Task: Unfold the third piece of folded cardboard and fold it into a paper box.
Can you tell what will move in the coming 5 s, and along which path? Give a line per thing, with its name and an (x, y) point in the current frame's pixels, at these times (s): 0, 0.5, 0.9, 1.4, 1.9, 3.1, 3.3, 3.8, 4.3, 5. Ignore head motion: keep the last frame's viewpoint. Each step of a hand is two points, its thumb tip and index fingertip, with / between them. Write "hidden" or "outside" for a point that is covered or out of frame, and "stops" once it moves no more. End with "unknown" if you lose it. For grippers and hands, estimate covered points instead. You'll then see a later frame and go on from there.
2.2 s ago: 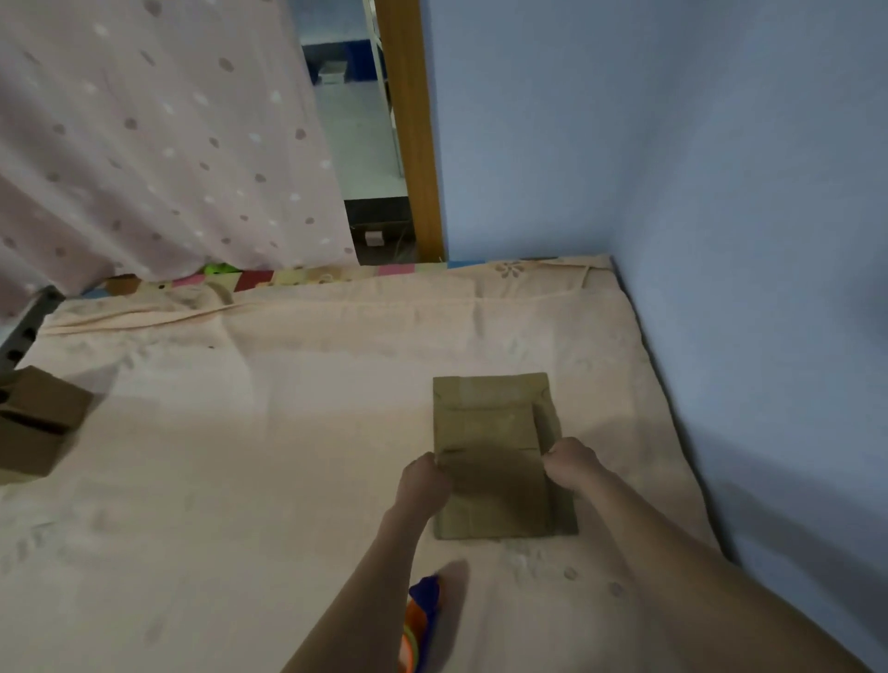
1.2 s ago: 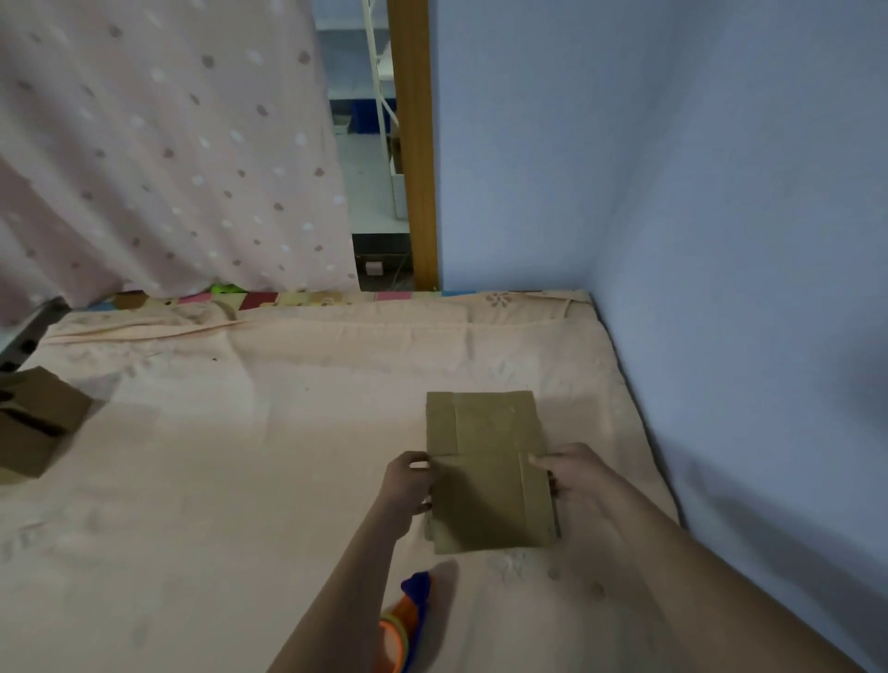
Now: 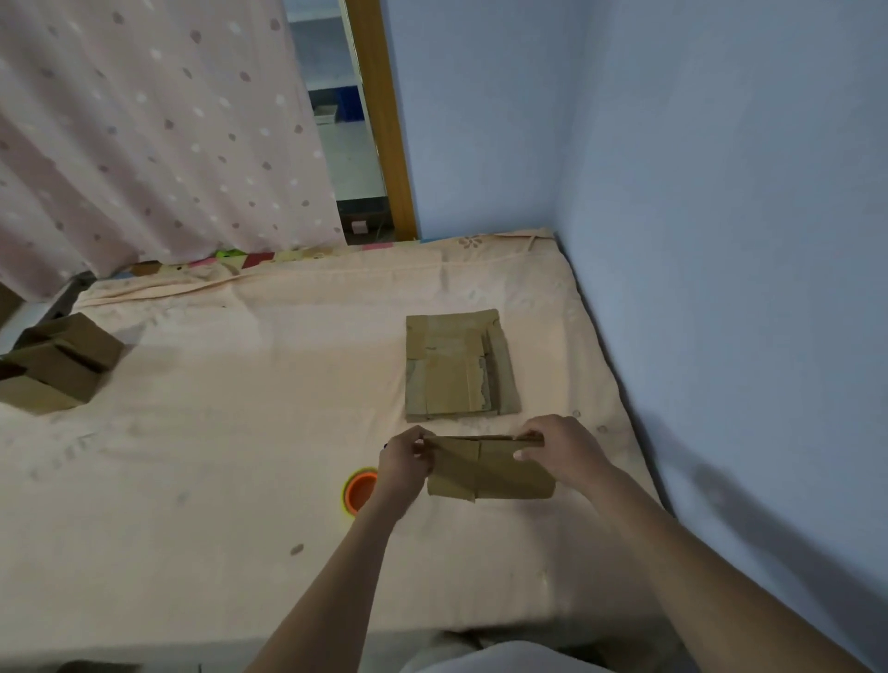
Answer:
left hand: (425, 459)/(437, 453) (437, 448)/(441, 438) (448, 443)/(452, 433) (451, 456)/(451, 450) (451, 452)/(454, 439) (467, 465)/(444, 444) (468, 469)/(448, 444) (469, 473)/(449, 448) (452, 468)/(450, 453) (462, 456)/(454, 446)
right hand: (518, 456)/(520, 439) (539, 469)/(534, 456) (534, 446)/(532, 436) (542, 458)/(538, 450) (524, 450)/(536, 424) (534, 454)/(542, 443) (525, 453)/(539, 453) (522, 452)/(536, 459) (522, 453)/(535, 463) (517, 467)/(517, 456)

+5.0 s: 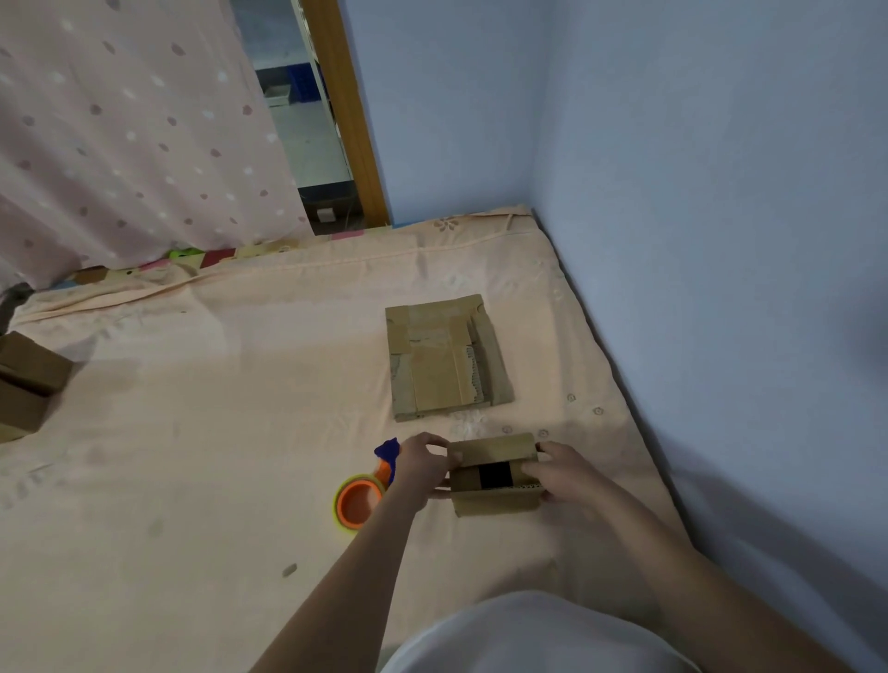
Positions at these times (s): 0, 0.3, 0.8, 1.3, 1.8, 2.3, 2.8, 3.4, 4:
small brown cardboard box: (495, 475) (495, 474) (494, 475) (494, 474) (487, 447) (472, 424) (488, 443) (488, 476) (489, 471)
left hand: (460, 456)/(450, 446) (461, 457)/(451, 445) (468, 457)/(459, 442) (479, 465)/(465, 447) (457, 418)/(451, 423) (463, 426)/(444, 419) (484, 459)/(445, 409) (464, 511)/(441, 443) (460, 501)/(444, 440)
right hand: (520, 463)/(518, 451) (505, 470)/(529, 430) (503, 459)/(527, 438) (507, 452)/(529, 432) (498, 458)/(509, 420) (495, 464)/(529, 407) (504, 479)/(509, 456) (502, 509)/(512, 457) (515, 513)/(531, 469)

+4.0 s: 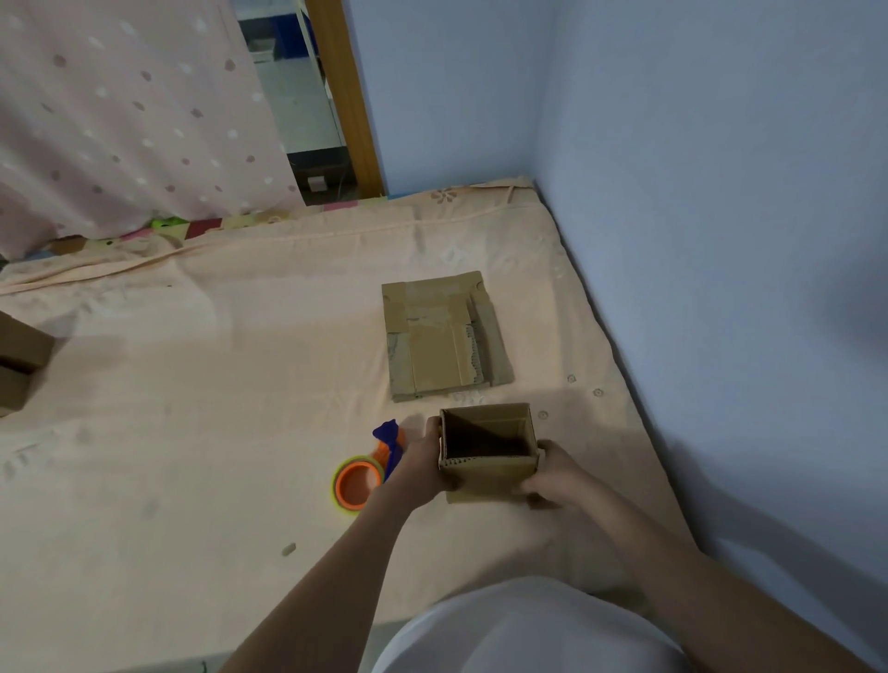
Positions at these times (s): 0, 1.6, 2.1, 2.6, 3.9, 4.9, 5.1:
left hand: (459, 483)/(443, 421) (449, 488)/(441, 429) (435, 430)/(443, 456) (448, 444)/(440, 447) (444, 455)/(441, 443) (452, 445)/(440, 444) (452, 453)/(438, 451)
right hand: (514, 495)/(530, 450) (484, 462)/(525, 403) (509, 431)/(508, 427) (504, 442)/(514, 424) (507, 417)/(502, 408) (485, 446)/(492, 420) (487, 446)/(488, 415)

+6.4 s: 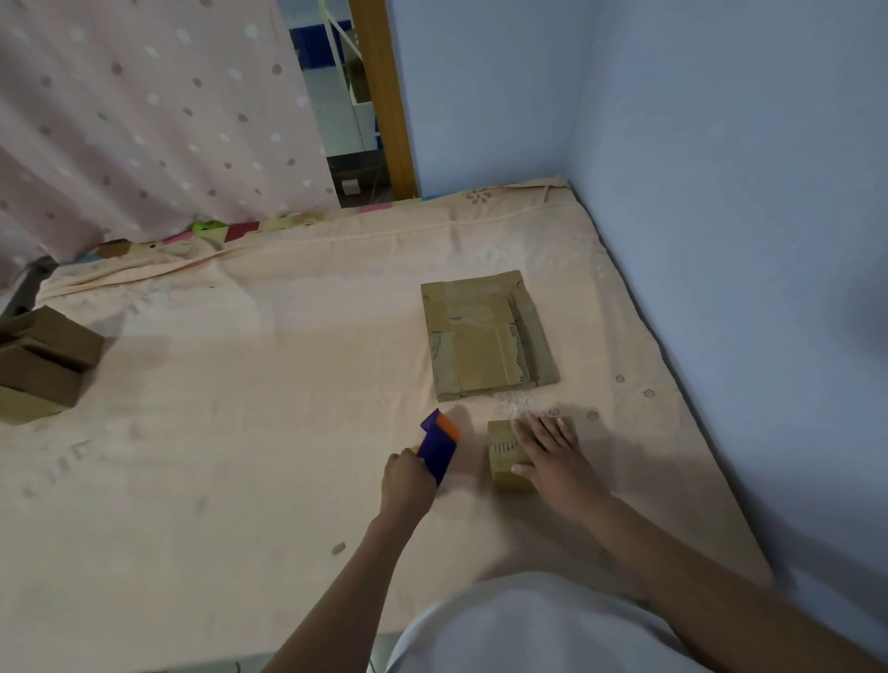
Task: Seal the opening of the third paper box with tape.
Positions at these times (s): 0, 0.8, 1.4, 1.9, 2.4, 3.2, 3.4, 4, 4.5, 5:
small brown cardboard box: (524, 454) (532, 456) (533, 460) (543, 469) stops
blue and orange tape dispenser: (434, 448) (496, 413) (503, 423) (509, 432) (512, 425) (518, 442) (526, 447) (509, 441) (500, 441) (502, 440)
left hand: (412, 463)/(419, 474) (498, 449)/(481, 414) (501, 457)/(488, 423) (496, 467)/(494, 427) (501, 448)/(504, 397) (501, 467)/(518, 432) (509, 468)/(525, 435) (490, 461)/(510, 432) (478, 464)/(496, 433) (479, 461)/(499, 429)
right hand: (512, 460)/(516, 414) (513, 465)/(515, 419) (519, 459)/(515, 430) (562, 413)/(553, 418) (561, 417)/(556, 416) (571, 443)/(573, 441) (579, 448)/(577, 449) (590, 449)/(594, 452) (590, 444)/(590, 447) (586, 451)/(584, 454)

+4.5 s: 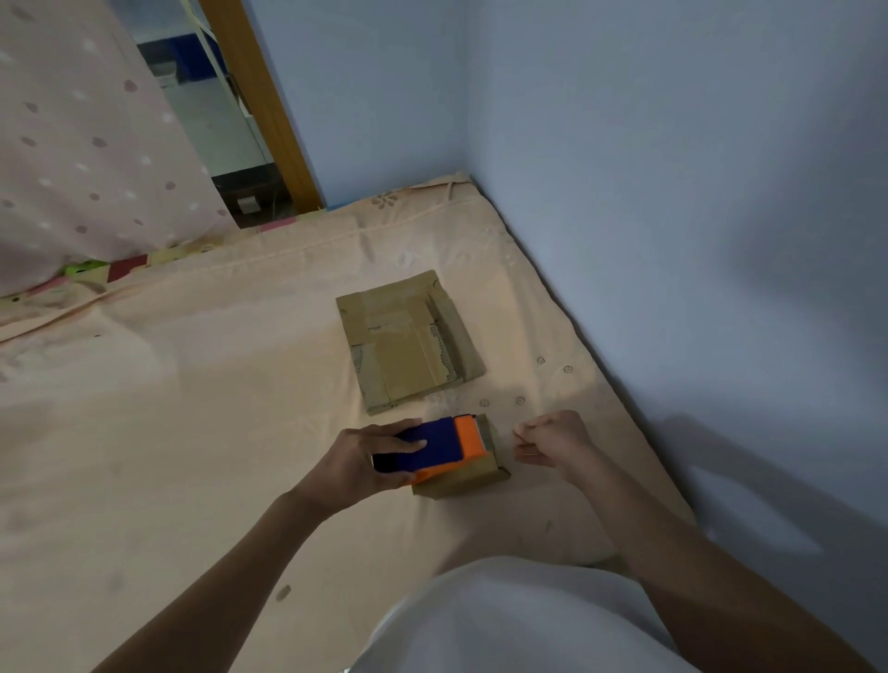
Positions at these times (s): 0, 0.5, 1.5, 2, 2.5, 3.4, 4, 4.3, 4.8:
small brown cardboard box: (462, 472) (462, 472) (462, 472) (470, 469) (470, 468) (469, 454) (459, 460) stops
blue and orange tape dispenser: (429, 447) (429, 447) (433, 442) (437, 443) (437, 443) (411, 454) (399, 456) stops
left hand: (409, 475)/(422, 440) (409, 472)/(424, 436) (410, 470)/(424, 432) (415, 471)/(428, 433) (420, 471)/(433, 434) (389, 476)/(404, 446) stops
right hand: (517, 431)/(518, 434) (515, 438)/(514, 441) (518, 436)/(521, 439) (519, 450)/(518, 451) (500, 438)/(505, 440) (500, 439)/(508, 448) (462, 461)/(457, 436) (479, 478)/(470, 445) (464, 486)/(463, 445)

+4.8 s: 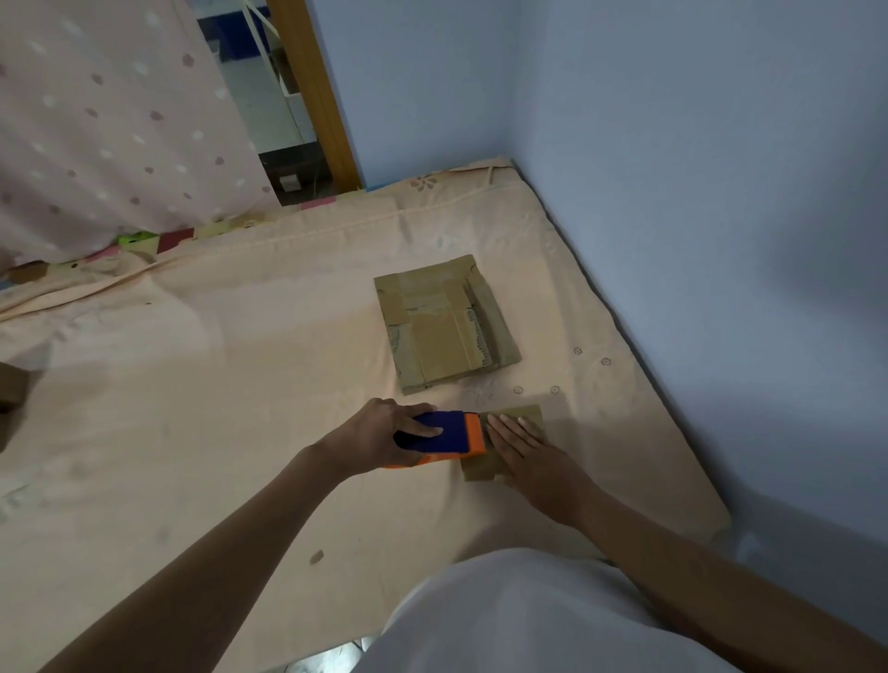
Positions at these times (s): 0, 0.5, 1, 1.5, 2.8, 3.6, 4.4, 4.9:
blue and orange tape dispenser: (434, 437) (415, 442) (422, 446) (421, 445) (402, 448) (397, 446) (398, 445) (412, 449)
left hand: (421, 451)/(439, 423) (393, 460)/(415, 433) (404, 464)/(424, 439) (403, 465)/(422, 440) (383, 470)/(403, 443) (375, 471)/(398, 444) (380, 462)/(401, 440) (433, 451)/(437, 429)
right hand: (498, 470)/(497, 430) (503, 462)/(487, 425) (522, 460)/(508, 435) (481, 466)/(478, 432) (483, 464)/(478, 434) (482, 462)/(479, 432) (478, 456)/(478, 432) (479, 455)/(479, 435)

